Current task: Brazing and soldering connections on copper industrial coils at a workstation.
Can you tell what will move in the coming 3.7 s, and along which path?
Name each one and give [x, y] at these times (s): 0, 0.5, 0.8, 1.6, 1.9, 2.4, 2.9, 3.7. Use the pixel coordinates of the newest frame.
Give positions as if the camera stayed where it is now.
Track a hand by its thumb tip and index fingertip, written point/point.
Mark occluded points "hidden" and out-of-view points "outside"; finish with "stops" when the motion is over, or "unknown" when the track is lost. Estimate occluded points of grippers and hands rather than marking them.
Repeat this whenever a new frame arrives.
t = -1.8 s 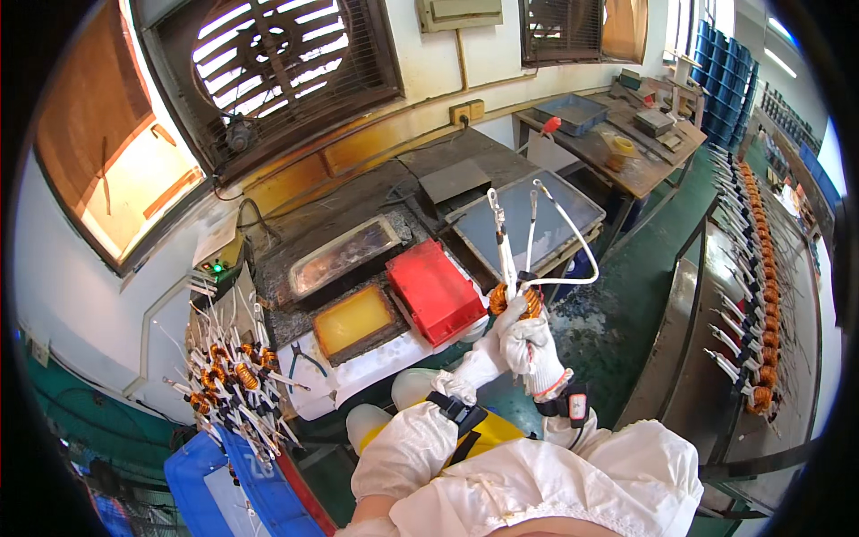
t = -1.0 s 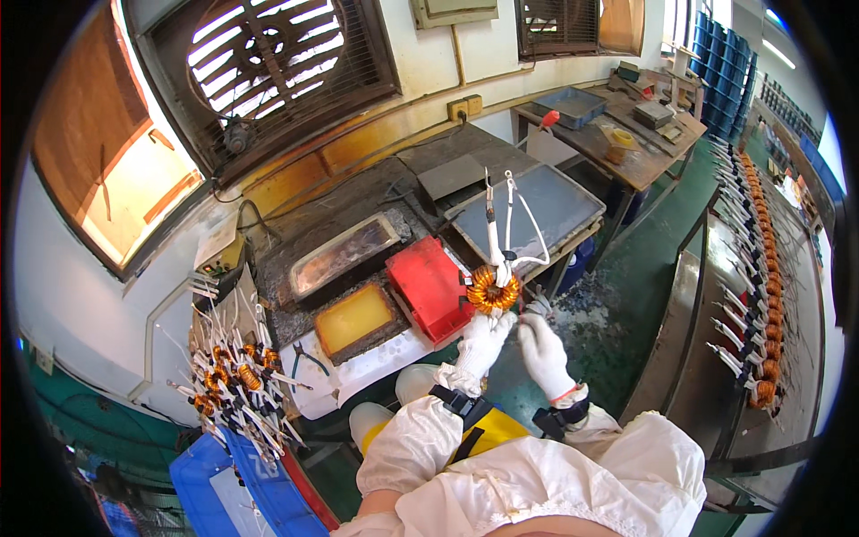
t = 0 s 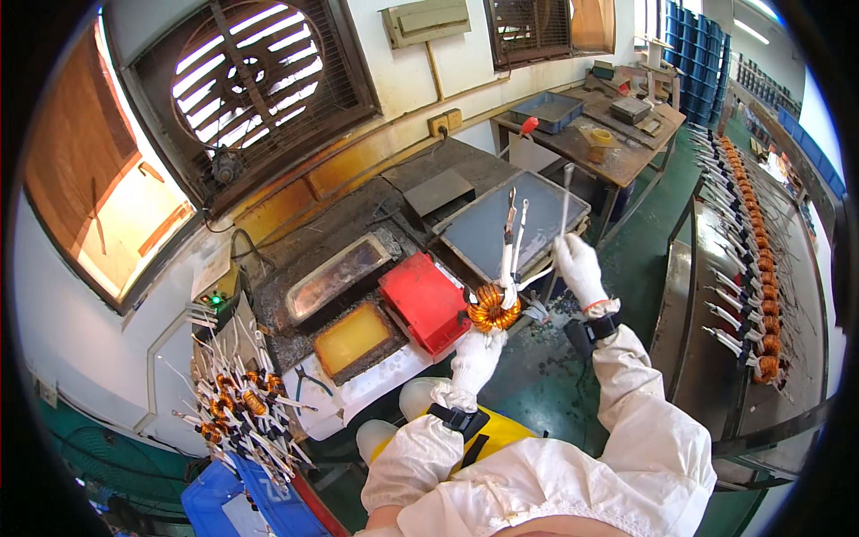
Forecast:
copper toroidal coil with white leads: [493, 306] [507, 307] [503, 305] [529, 310] [536, 313] [510, 318] [488, 323] [488, 315]
left hand: [499, 334]/[490, 328] [504, 333]/[488, 329] [508, 330]/[495, 322] [517, 343]/[493, 302] [520, 342]/[500, 301] [515, 340]/[487, 306] [507, 351]/[511, 352] [508, 338]/[476, 307]
right hand: [558, 240]/[559, 245] [584, 197]/[576, 209] [581, 225]/[571, 234] [557, 285]/[526, 285] [568, 282]/[534, 277] [535, 286]/[507, 294] [505, 311]/[475, 287] [475, 305]/[491, 284]

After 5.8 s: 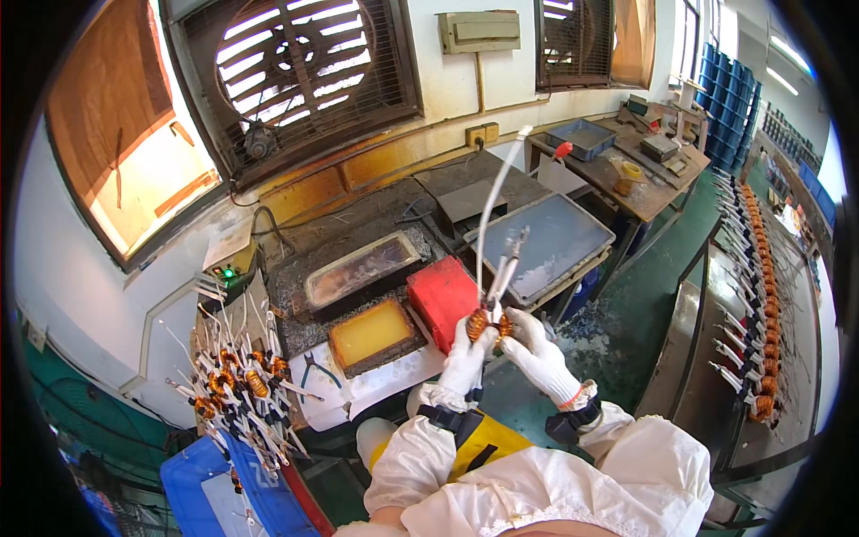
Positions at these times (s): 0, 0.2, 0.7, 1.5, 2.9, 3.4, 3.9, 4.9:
copper toroidal coil with white leads: [489, 326] [450, 327] [314, 377] [236, 385] [229, 363] [217, 368] stops
left hand: [492, 333]/[475, 317] [443, 325]/[440, 315] [311, 374]/[304, 368] [229, 381]/[225, 394] [241, 367]/[222, 367] [235, 367]/[217, 369] [241, 375]/[218, 375] [178, 421]/[166, 423]
right hand: [504, 342]/[515, 311] [507, 345]/[509, 315] [499, 350]/[493, 333] [483, 358]/[479, 339] [483, 362]/[480, 343] [468, 368]/[464, 349] [484, 362]/[479, 344] [450, 306]/[447, 296]

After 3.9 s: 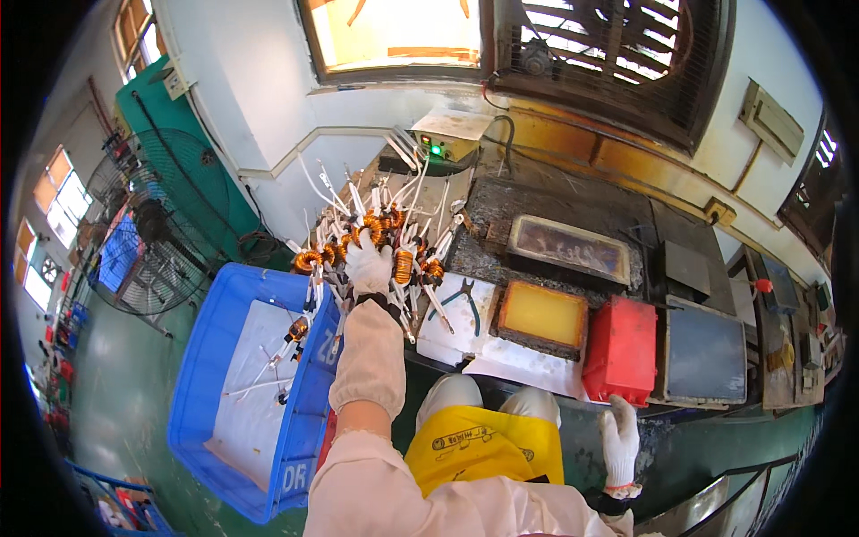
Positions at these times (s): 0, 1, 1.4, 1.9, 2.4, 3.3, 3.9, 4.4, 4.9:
copper toroidal coil with white leads: [307, 262] [307, 262] [310, 261] [321, 252] [323, 227] stops
left hand: [386, 247]/[362, 230] [285, 242]/[270, 234] [317, 281]/[297, 261] [323, 278]/[298, 264] [335, 247]/[319, 216] [296, 253]/[293, 244] [282, 357]/[282, 355] [304, 369]/[305, 368] [292, 341]/[281, 328]
right hand: [605, 418]/[613, 399] [621, 349]/[624, 338] [622, 347]/[622, 341] [621, 347]/[621, 341] [618, 346]/[619, 340] [615, 340]/[614, 335] stops

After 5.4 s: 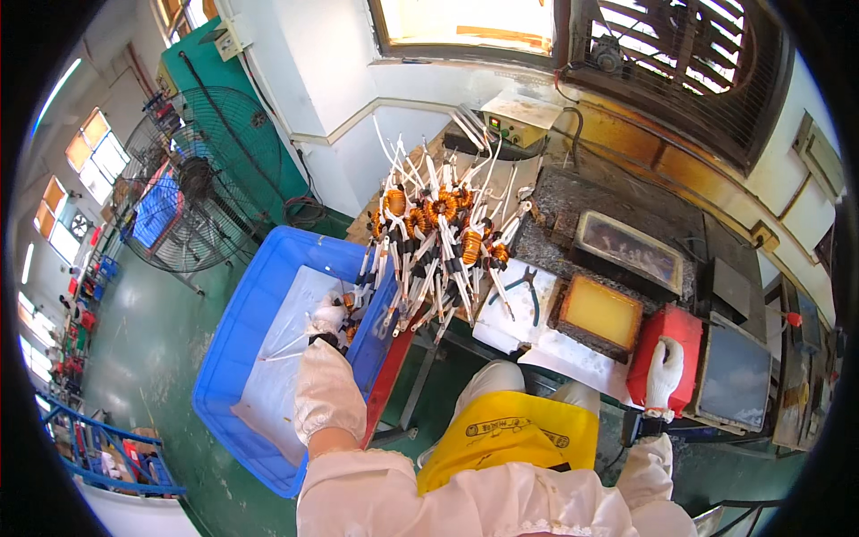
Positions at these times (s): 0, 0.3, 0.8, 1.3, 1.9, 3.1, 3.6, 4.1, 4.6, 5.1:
copper toroidal coil with white leads: [344, 303] [306, 302] [364, 368] [552, 413] [595, 387] [583, 416] [603, 408] [610, 403] [616, 412] [626, 408]
left hand: [347, 308]/[342, 298] [308, 294]/[301, 290] [392, 360]/[382, 351] [571, 432]/[580, 407] [510, 381]/[512, 365] [503, 344]/[523, 366] [512, 356]/[530, 363] [512, 354]/[524, 359] [476, 312]/[494, 310] [496, 316]/[512, 324]
right hand: [663, 345]/[663, 340] [663, 346]/[663, 341] [573, 380]/[572, 363] [549, 419]/[555, 396] [577, 408]/[583, 390] [567, 442]/[587, 405] [578, 430]/[603, 410] [587, 430]/[608, 402] [619, 440]/[612, 409] [609, 435]/[613, 406]

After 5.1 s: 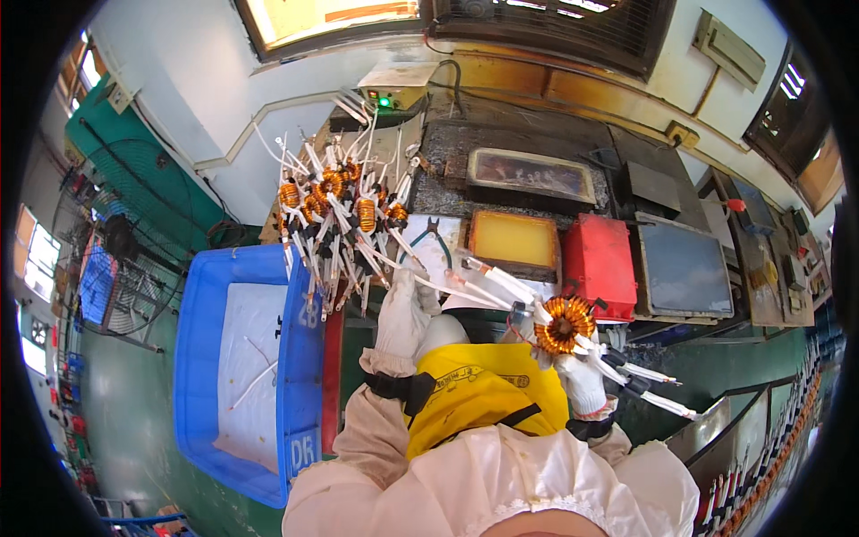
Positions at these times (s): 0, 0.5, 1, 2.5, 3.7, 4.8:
copper toroidal coil with white leads: [564, 325] [577, 298] [573, 283] [609, 214] [603, 206] [603, 206]
left hand: [400, 271]/[419, 274] [517, 318]/[527, 335] [480, 278]/[488, 291] [530, 214]/[535, 221] [541, 198]/[549, 201] [545, 197]/[553, 204]
right hand: [553, 356]/[549, 327] [560, 320]/[583, 300] [556, 304]/[573, 289] [613, 215]/[603, 222] [610, 199]/[599, 204] [609, 196]/[601, 205]

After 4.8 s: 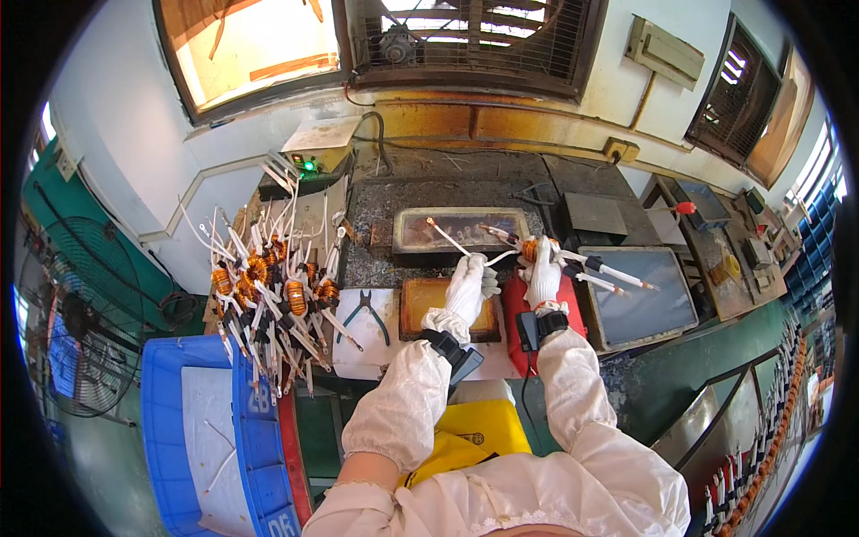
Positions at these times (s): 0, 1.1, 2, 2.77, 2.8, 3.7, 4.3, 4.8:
left hand: [475, 254]/[485, 260] [464, 255]/[471, 258] [450, 252]/[457, 255] [446, 251]/[454, 255] stops
right hand: [545, 238]/[539, 247] [532, 241]/[538, 249] [525, 243]/[531, 256] [526, 243]/[533, 257] [525, 243]/[534, 257] [528, 241]/[530, 256] [526, 243]/[532, 256] [520, 245]/[532, 262]

